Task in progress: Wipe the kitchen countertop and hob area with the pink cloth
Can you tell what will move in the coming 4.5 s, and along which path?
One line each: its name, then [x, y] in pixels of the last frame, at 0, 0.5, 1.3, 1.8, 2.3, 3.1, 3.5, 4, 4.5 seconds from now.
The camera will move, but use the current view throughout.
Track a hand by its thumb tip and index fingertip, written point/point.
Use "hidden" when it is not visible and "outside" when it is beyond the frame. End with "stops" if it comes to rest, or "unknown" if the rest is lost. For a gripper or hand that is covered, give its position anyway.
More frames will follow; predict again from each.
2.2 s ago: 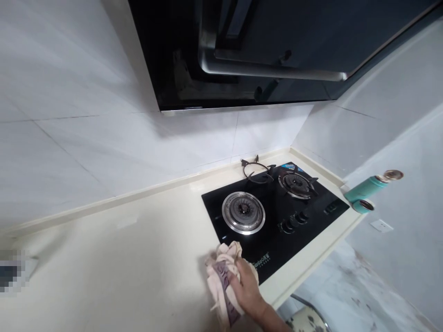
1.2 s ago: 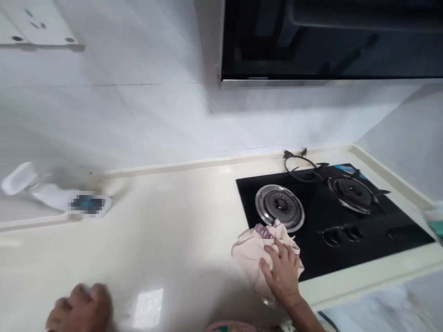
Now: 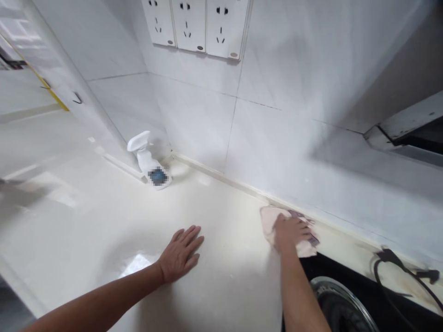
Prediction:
pink cloth with purple band: [287, 231] [223, 243] [219, 260] [258, 269] [250, 307] [196, 201] [200, 272] [245, 275] [149, 232]
left hand: [195, 253]/[204, 239] [196, 254]/[202, 234] [226, 266]/[233, 245] [279, 282]/[279, 253] outside/[264, 312] [204, 199]/[204, 188] [212, 289]/[216, 251] [255, 292]/[261, 263] [157, 228]/[157, 214]
right hand: [284, 214]/[301, 218] [213, 235]/[221, 223] [285, 268]/[294, 257] [295, 270]/[294, 259] [287, 272]/[292, 261] [289, 275]/[294, 262] [285, 270]/[294, 259] stops

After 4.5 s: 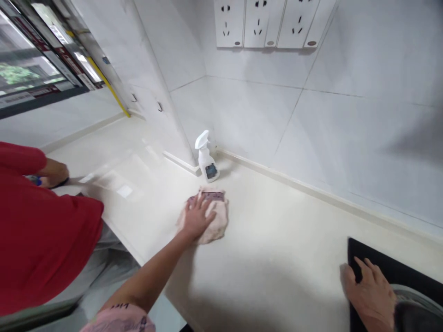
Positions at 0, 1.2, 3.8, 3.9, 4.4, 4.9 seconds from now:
pink cloth with purple band: [206, 216] [271, 320] [243, 292] [243, 292] [227, 287] [312, 323]
left hand: [213, 213]/[211, 201] outside/[290, 327] [214, 272]/[218, 252] [214, 271]/[218, 251] [211, 265]/[218, 251] [214, 264]/[219, 250]

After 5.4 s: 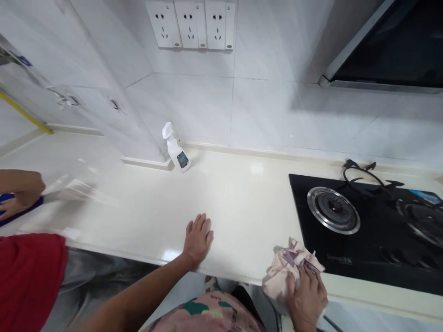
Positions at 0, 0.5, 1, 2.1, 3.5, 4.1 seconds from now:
pink cloth with purple band: [291, 272] [239, 233] [261, 233] [212, 180] [241, 169] [210, 196]
left hand: [209, 232]/[210, 221] [208, 233]/[210, 222] [207, 222]/[208, 211] stops
right hand: [290, 274]/[296, 266] [233, 230]/[231, 222] [257, 242]/[266, 228] [205, 183]/[207, 172] [235, 168]/[240, 162] [206, 203]/[204, 194]

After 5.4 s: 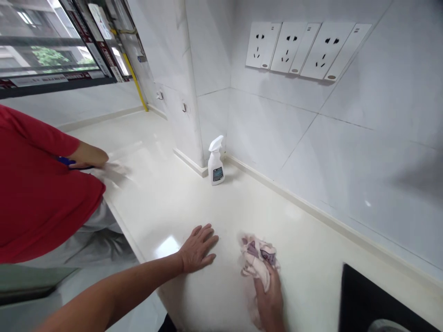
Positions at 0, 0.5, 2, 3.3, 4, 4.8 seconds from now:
pink cloth with purple band: [258, 266] [274, 267] [233, 214] hidden [239, 250] [392, 296]
left hand: [212, 255]/[217, 238] [212, 255]/[217, 239] [212, 253]/[217, 238] [212, 249]/[217, 235] [210, 250]/[216, 236] [211, 247]/[216, 233]
right hand: [258, 274]/[262, 262] [307, 270]/[311, 267] [222, 215]/[224, 203] unknown

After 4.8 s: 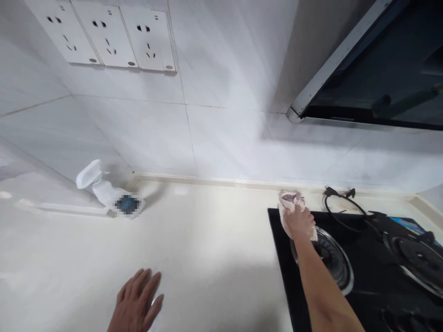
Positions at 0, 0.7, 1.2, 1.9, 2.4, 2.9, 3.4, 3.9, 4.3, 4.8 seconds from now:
pink cloth with purple band: [296, 215] [294, 287] [372, 307] outside outside [289, 319] outside outside outside [269, 316]
left hand: [158, 297]/[159, 275] [159, 290]/[159, 270] [160, 288]/[160, 268] [161, 288]/[160, 268] [162, 288]/[161, 269] [163, 290]/[163, 271] [162, 290]/[163, 271] [164, 292]/[163, 272] stops
right hand: [288, 206]/[295, 203] [292, 295]/[292, 279] [375, 313]/[382, 302] outside outside outside/[279, 317] outside unknown

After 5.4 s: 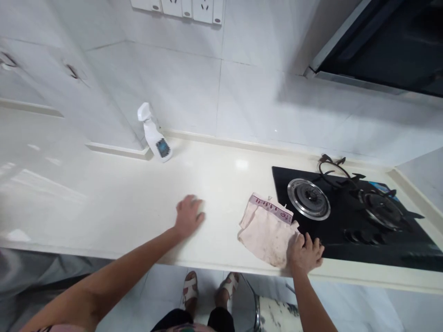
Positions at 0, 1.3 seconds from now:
pink cloth with purple band: [268, 231] [223, 216]
left hand: [204, 213]/[204, 203] [235, 222]/[234, 206]

